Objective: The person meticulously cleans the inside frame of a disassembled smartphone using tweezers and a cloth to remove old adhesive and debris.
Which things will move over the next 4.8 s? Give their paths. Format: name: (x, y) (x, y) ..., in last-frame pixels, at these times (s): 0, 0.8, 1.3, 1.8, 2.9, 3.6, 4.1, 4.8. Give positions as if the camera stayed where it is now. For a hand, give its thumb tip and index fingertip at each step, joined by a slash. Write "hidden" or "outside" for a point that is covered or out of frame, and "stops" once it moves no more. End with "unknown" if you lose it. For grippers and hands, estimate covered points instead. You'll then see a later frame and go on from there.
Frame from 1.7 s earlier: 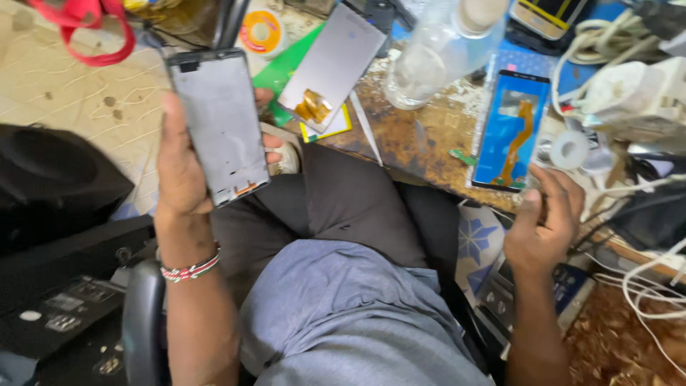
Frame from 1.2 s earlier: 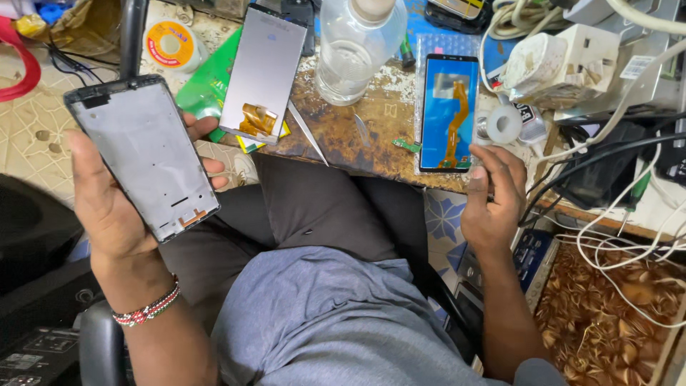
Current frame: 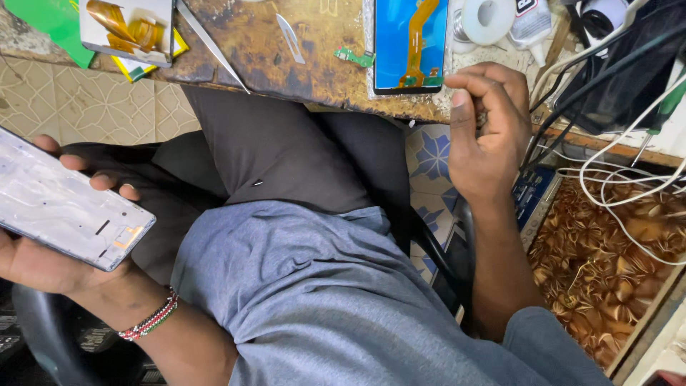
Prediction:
disassembled smartphone frame: (56, 199) (65, 191) (66, 191) (65, 189) stops
left hand: outside/(45, 149) outside/(61, 143) outside/(61, 144) outside/(61, 144) outside/(65, 144) stops

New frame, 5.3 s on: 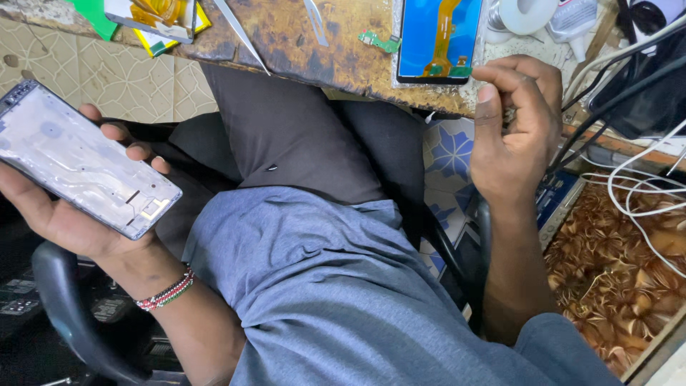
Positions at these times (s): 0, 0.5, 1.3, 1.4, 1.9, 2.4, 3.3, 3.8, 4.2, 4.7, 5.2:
disassembled smartphone frame: (84, 161) (71, 156) (54, 85) (57, 85) (37, 85) (63, 110) (95, 122) (113, 117) (100, 115) (100, 105) (103, 104)
blue-backed phone screen with ribbon cable: (442, 14) (442, 14) (442, 14) (442, 14) (442, 14) (442, 14) (442, 14) (440, 40) (440, 24) outside outside
left hand: (4, 181)/(92, 118) outside/(82, 109) outside/(116, 26) outside/(118, 25) outside/(101, 29) outside/(116, 59) (3, 138)/(131, 72) (16, 121)/(159, 71) (2, 121)/(144, 67) (5, 107)/(142, 61) (11, 105)/(141, 64)
right hand: (491, 91)/(477, 80) (488, 90)/(480, 78) (489, 92)/(479, 82) (486, 93)/(479, 82) (489, 93)/(478, 81) (472, 97)/(480, 65) (447, 99)/(468, 58) (434, 100)/(458, 58) (440, 101)/(455, 91) (440, 116)/(446, 107) (440, 135)/(446, 123)

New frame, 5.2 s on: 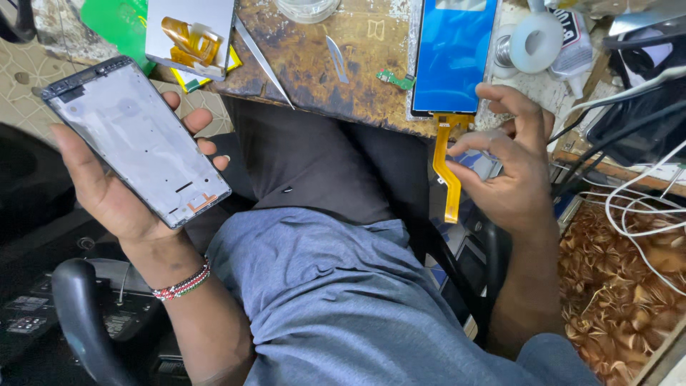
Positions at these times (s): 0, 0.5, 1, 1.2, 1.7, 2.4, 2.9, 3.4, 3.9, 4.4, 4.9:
disassembled smartphone frame: (139, 142) (133, 148) (119, 157) (130, 162) (98, 163) (104, 152) (107, 148) (122, 142) (129, 138) stops
silver-backed phone screen with ribbon cable: (191, 19) (191, 19) (191, 19) (191, 19) (191, 19) outside outside outside outside outside outside
left hand: (59, 146)/(174, 103) (47, 149)/(164, 104) (39, 155)/(152, 114) (57, 155)/(160, 119) (30, 163)/(125, 119) (38, 151)/(128, 109) (41, 144)/(131, 105) (58, 136)/(148, 104) (65, 131)/(154, 102) stops
right hand: (448, 165)/(455, 156) (456, 154)/(464, 147) (488, 128)/(484, 132) (522, 138)/(511, 134) (209, 102)/(211, 76) (191, 93)/(174, 70) (176, 91)/(153, 63) (160, 128)/(167, 125) (166, 130)/(173, 124) (180, 136)/(187, 132) (181, 129)/(191, 124)

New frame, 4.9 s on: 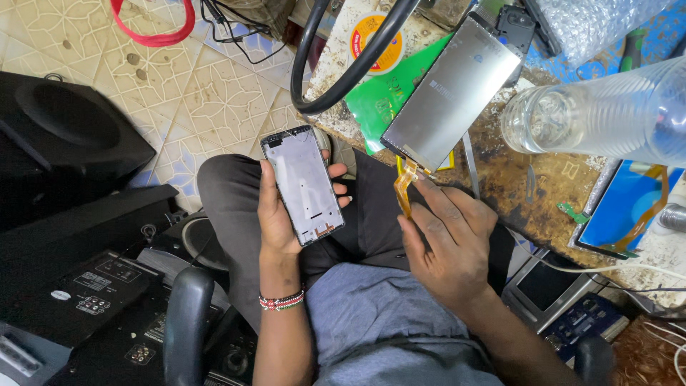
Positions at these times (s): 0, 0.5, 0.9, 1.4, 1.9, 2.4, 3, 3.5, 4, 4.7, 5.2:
disassembled smartphone frame: (303, 186) (300, 185) (302, 185) (303, 185) (304, 184) (321, 194) (335, 200) (334, 201) (326, 200) (322, 224) (308, 245)
silver-backed phone screen with ribbon cable: (451, 92) (459, 84) (464, 86) (466, 86) (459, 102) stops
left hand: (264, 169)/(329, 158) (261, 169)/(327, 157) (264, 171)/(328, 160) (265, 171)/(329, 160) (264, 170)/(329, 160) (282, 183)/(343, 170) (299, 190)/(355, 177) (296, 191)/(355, 178) (287, 191)/(349, 178) (264, 213)/(354, 189) (252, 235)/(344, 207)
right hand: (400, 214)/(408, 211) (420, 201)/(432, 190) (419, 211)/(429, 201) (438, 203)/(448, 191) (465, 182)/(513, 154) (527, 264)/(586, 248) (607, 280)/(653, 262) (609, 278)/(653, 258) (606, 275)/(653, 255) (446, 292)/(454, 286) (497, 210)/(498, 198)

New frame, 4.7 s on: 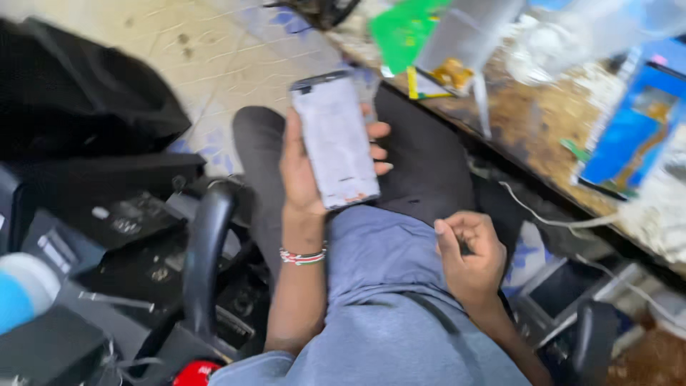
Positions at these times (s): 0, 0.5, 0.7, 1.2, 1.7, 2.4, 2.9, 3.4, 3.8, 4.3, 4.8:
disassembled smartphone frame: (336, 140) (320, 156) (327, 162) (399, 140) (385, 145) (357, 233) (368, 252) (374, 255) (375, 259) (375, 263) (370, 256)
metal tweezers: (481, 105) (481, 105) (481, 105) (479, 106) (500, 189) (390, 250) (407, 254) (418, 247) (404, 261) (387, 274) (391, 258)
left hand: (287, 120)/(367, 111) (274, 139)/(357, 124) (284, 138)/(363, 127) (360, 107)/(437, 111) (350, 107)/(428, 114) (311, 188)/(376, 192) (330, 201)/(398, 216) (334, 211)/(387, 249) (343, 208)/(399, 246) (345, 204)/(410, 223) (344, 195)/(402, 221)
right hand: (443, 230)/(451, 226) (495, 138)/(497, 126) (481, 123)/(496, 96) (484, 141)/(476, 115) (491, 195)/(488, 196) (355, 238)/(356, 222) (373, 236)/(369, 233) (388, 235)/(382, 231) (365, 247)/(367, 247) (340, 259)/(356, 263) (337, 239)/(338, 237)

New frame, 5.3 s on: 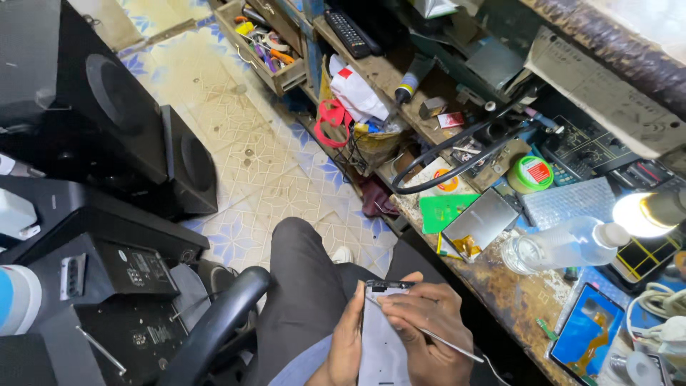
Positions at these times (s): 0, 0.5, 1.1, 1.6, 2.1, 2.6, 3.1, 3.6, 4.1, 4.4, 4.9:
disassembled smartphone frame: (384, 343) (373, 333) (374, 333) (369, 331) (361, 325) (369, 353) (371, 371) (375, 381) outside stops
metal tweezers: (427, 331) (408, 349) (428, 351) (445, 344) (444, 338) (416, 356) (433, 360) (431, 359) (432, 368) stops
left hand: (372, 310)/(375, 284) (353, 282)/(402, 275) (344, 281)/(400, 273) (333, 285)/(417, 300) (325, 282)/(385, 266) (334, 290)/(395, 292) (339, 301)/(410, 311) (361, 307)/(420, 319) (366, 307)/(414, 325) (366, 312)/(414, 327) (366, 317)/(415, 329)
right hand: (392, 323)/(386, 313) (378, 353)/(367, 341) (404, 351)/(393, 337) (419, 324)/(410, 311) (433, 336)/(415, 322) (396, 340)/(395, 334) (410, 345)/(413, 338) (407, 346)/(408, 341) (412, 356)/(411, 350) stops

